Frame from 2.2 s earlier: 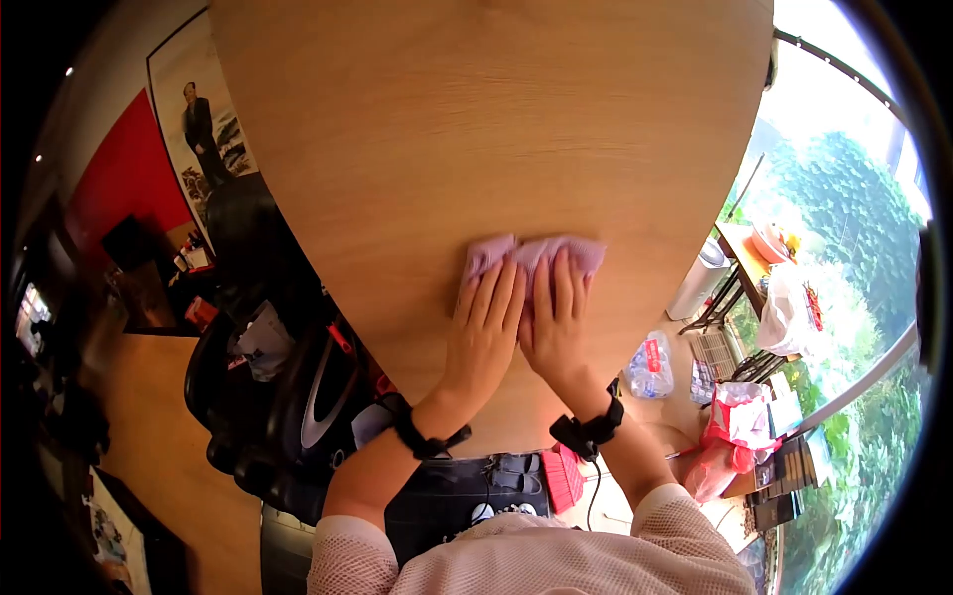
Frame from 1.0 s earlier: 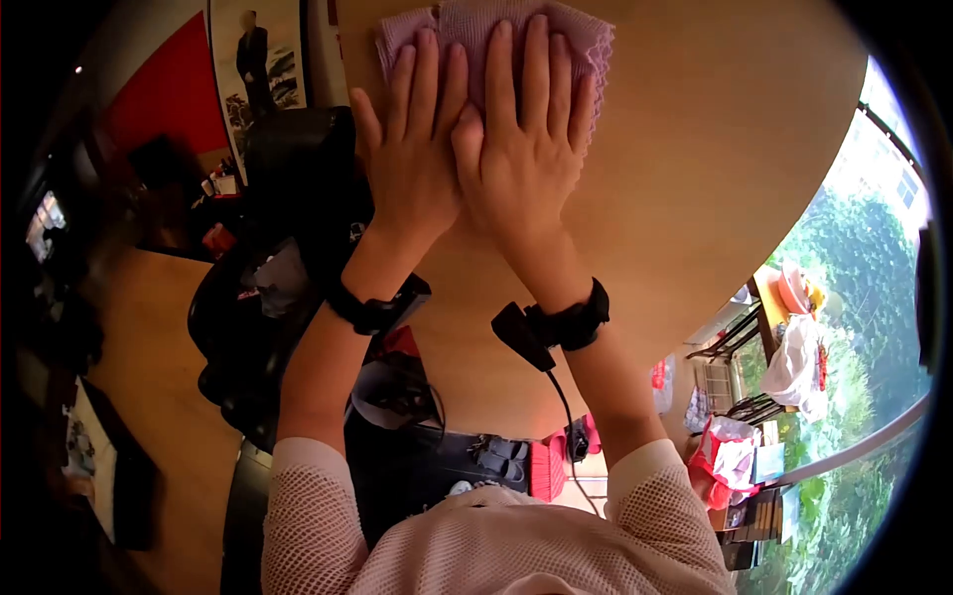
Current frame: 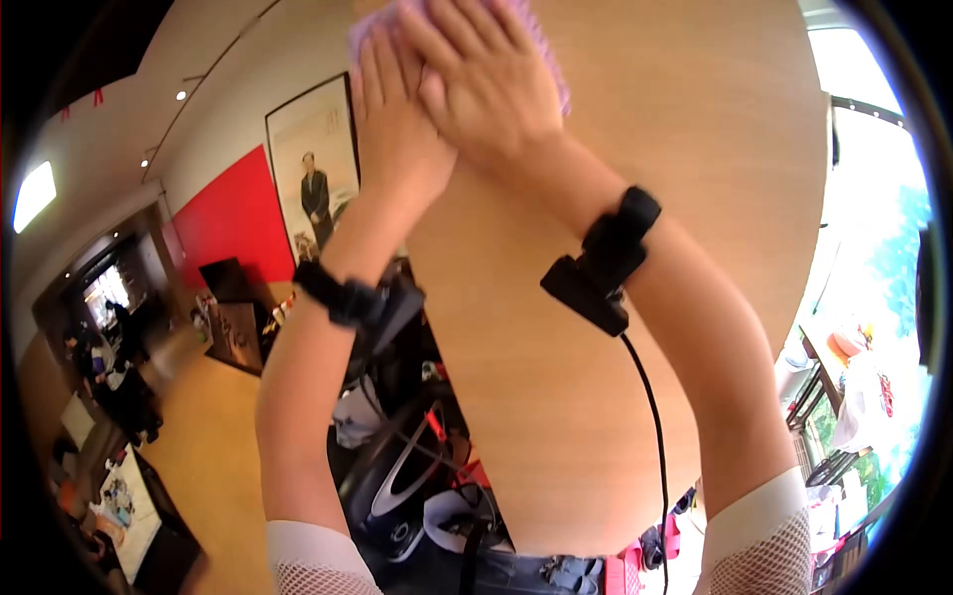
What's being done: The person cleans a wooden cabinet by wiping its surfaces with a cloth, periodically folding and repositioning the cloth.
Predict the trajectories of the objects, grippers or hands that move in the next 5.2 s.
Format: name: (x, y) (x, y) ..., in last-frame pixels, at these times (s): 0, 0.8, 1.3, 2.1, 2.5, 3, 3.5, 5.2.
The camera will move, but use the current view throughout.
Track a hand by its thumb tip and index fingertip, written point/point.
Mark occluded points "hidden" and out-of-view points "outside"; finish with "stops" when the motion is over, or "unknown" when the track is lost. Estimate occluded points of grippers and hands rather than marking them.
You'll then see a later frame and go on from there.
pink cleaning cloth: (454, 42) (800, 76) (801, 182) (557, 148) (481, 282) (400, 31) outside hidden
left hand: (458, 85)/(413, 25) (807, 125)/(793, 61) (781, 245)/(796, 183) (481, 179)/(442, 109) (485, 330)/(446, 287) (443, 99)/(391, 41) (693, 50)/outside unknown
right hand: (437, 66)/(426, 11) (813, 126)/(809, 73) (790, 237)/(803, 178) (451, 167)/(451, 89) (471, 337)/(457, 273) (405, 68)/(381, 17) (695, 35)/outside unknown

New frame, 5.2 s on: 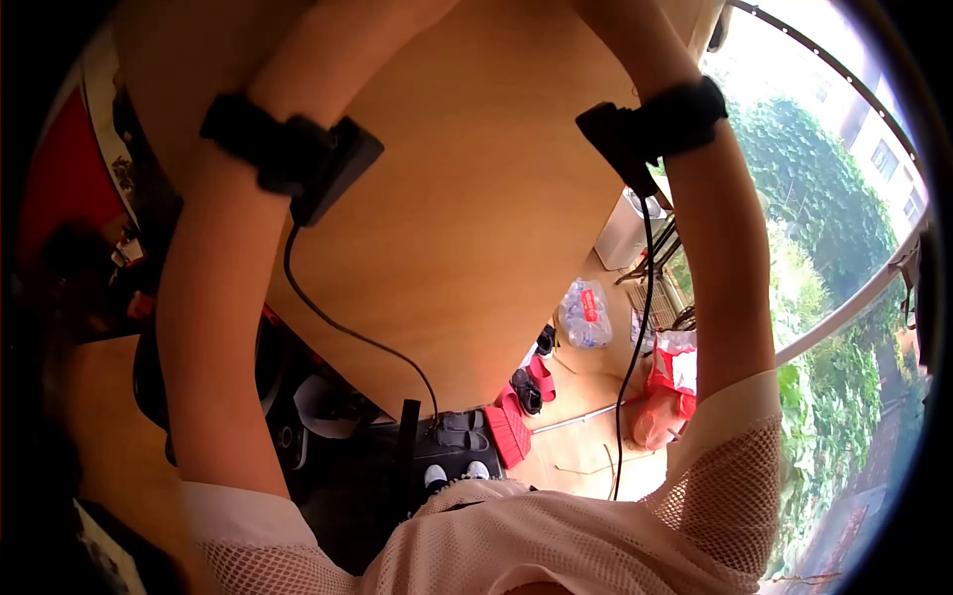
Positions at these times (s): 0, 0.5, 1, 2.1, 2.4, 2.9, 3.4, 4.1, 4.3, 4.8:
pink cleaning cloth: hidden (427, 235) hidden (342, 328) (380, 320) (438, 302) (510, 224) (516, 327) (577, 233) (518, 315)

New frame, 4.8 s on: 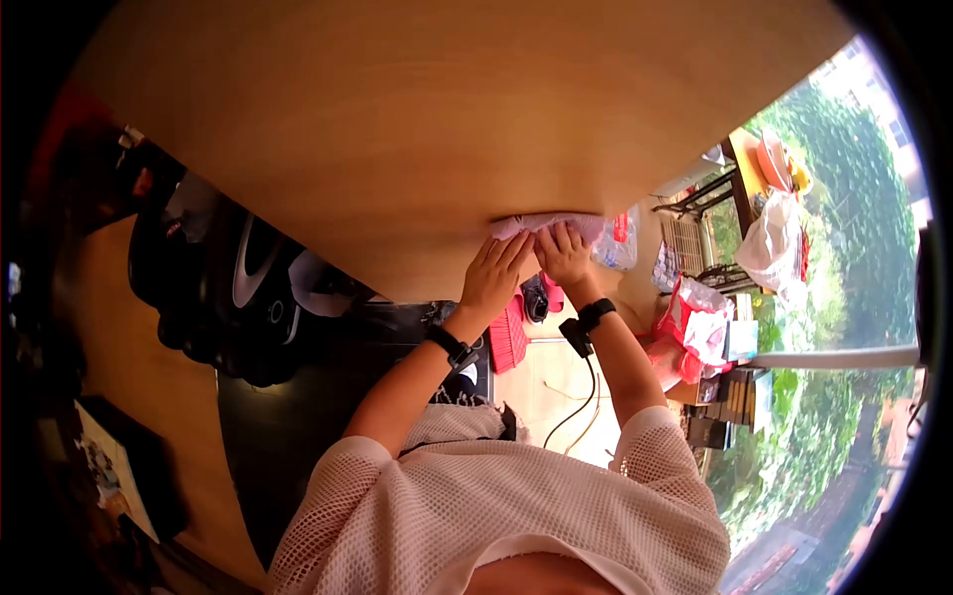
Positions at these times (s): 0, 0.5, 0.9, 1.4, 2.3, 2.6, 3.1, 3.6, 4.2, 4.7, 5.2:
pink cleaning cloth: (546, 229) (449, 233) (272, 215) (280, 195) (266, 198) (186, 134) (274, 195) (199, 126) hidden hidden hidden
left hand: (522, 268)/(530, 237) (426, 272)/(425, 244) (277, 261)/(250, 227) (282, 240)/(272, 201) (237, 236)/(220, 198) (179, 211)/(147, 153) (260, 237)/(249, 175) (186, 184)/(175, 120) unknown
right hand: (536, 242)/(538, 226) (443, 253)/(432, 237) (265, 240)/(246, 219) (254, 221)/(247, 201) (253, 217)/(262, 193) (182, 171)/(187, 127) (254, 215)/(252, 193) (176, 165)/(180, 127) unknown

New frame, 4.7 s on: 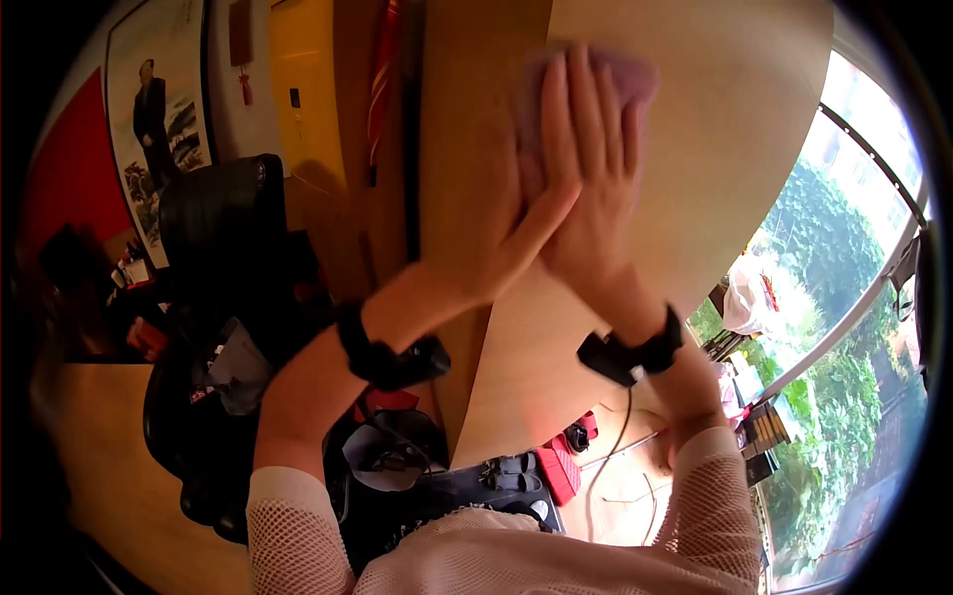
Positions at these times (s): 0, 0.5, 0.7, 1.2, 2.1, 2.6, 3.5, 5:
pink cleaning cloth: (584, 107) (581, 120) (522, 316) (580, 226) (564, 303) (553, 324) (546, 234) (518, 341)
left hand: (568, 194)/(512, 83) (558, 199)/(512, 85) (507, 360)/(481, 295) (621, 301)/(608, 241) (585, 356)/(571, 312) (575, 381)/(560, 332) (562, 323)/(561, 247) (539, 383)/(513, 343)
right hand: (523, 149)/(545, 75) (536, 154)/(582, 96) (490, 346)/(498, 317) (582, 243)/(600, 191) (548, 316)/(569, 284) (539, 341)/(556, 309) (516, 259)/(559, 219) (486, 361)/(509, 332)

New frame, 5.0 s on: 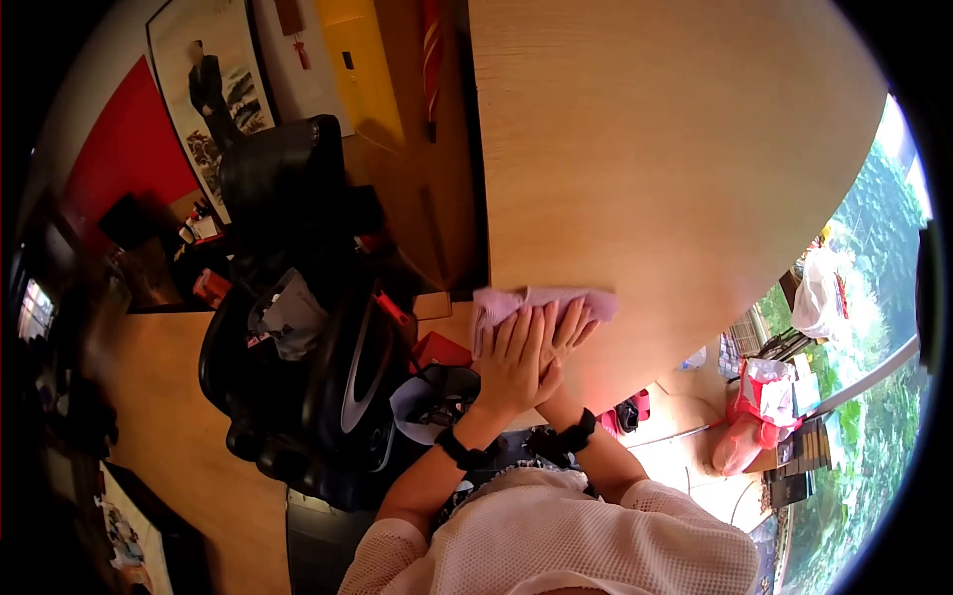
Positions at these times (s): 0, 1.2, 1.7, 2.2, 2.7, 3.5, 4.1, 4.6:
pink cleaning cloth: (539, 311) (522, 323) (524, 255) (527, 337) (556, 332) (576, 358) (554, 298) (527, 325)
left hand: (557, 360)/(532, 313) (536, 377)/(499, 335) (559, 335)/(506, 271) (537, 379)/(529, 345) (580, 370)/(557, 329) (607, 393)/(578, 359) (571, 360)/(540, 319) (518, 371)/(484, 314)
right hand: (503, 328)/(530, 300) (505, 357)/(508, 336) (489, 293)/(516, 257) (506, 352)/(524, 336) (546, 346)/(558, 325) (575, 379)/(574, 357) (527, 327)/(552, 292) (490, 341)/(502, 318)

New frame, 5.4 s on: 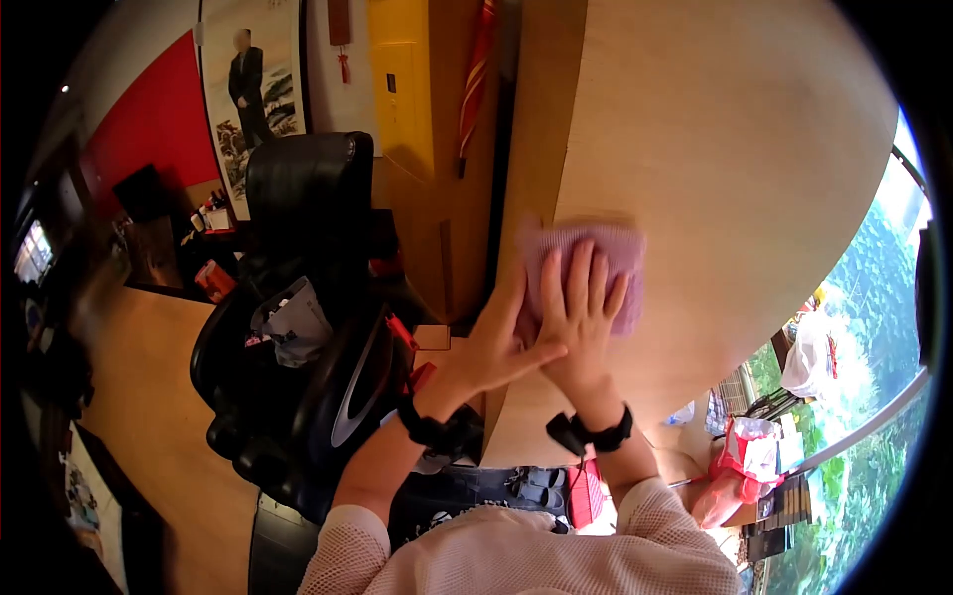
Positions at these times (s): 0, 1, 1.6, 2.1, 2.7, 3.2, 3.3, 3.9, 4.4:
pink cleaning cloth: (581, 268) (647, 35) (708, 33) (629, 256) (569, 360) (563, 376) (565, 380) (562, 389) (597, 442)
left hand: (559, 345)/(524, 256) outside unknown
right hand: (529, 303)/(546, 252) outside unknown

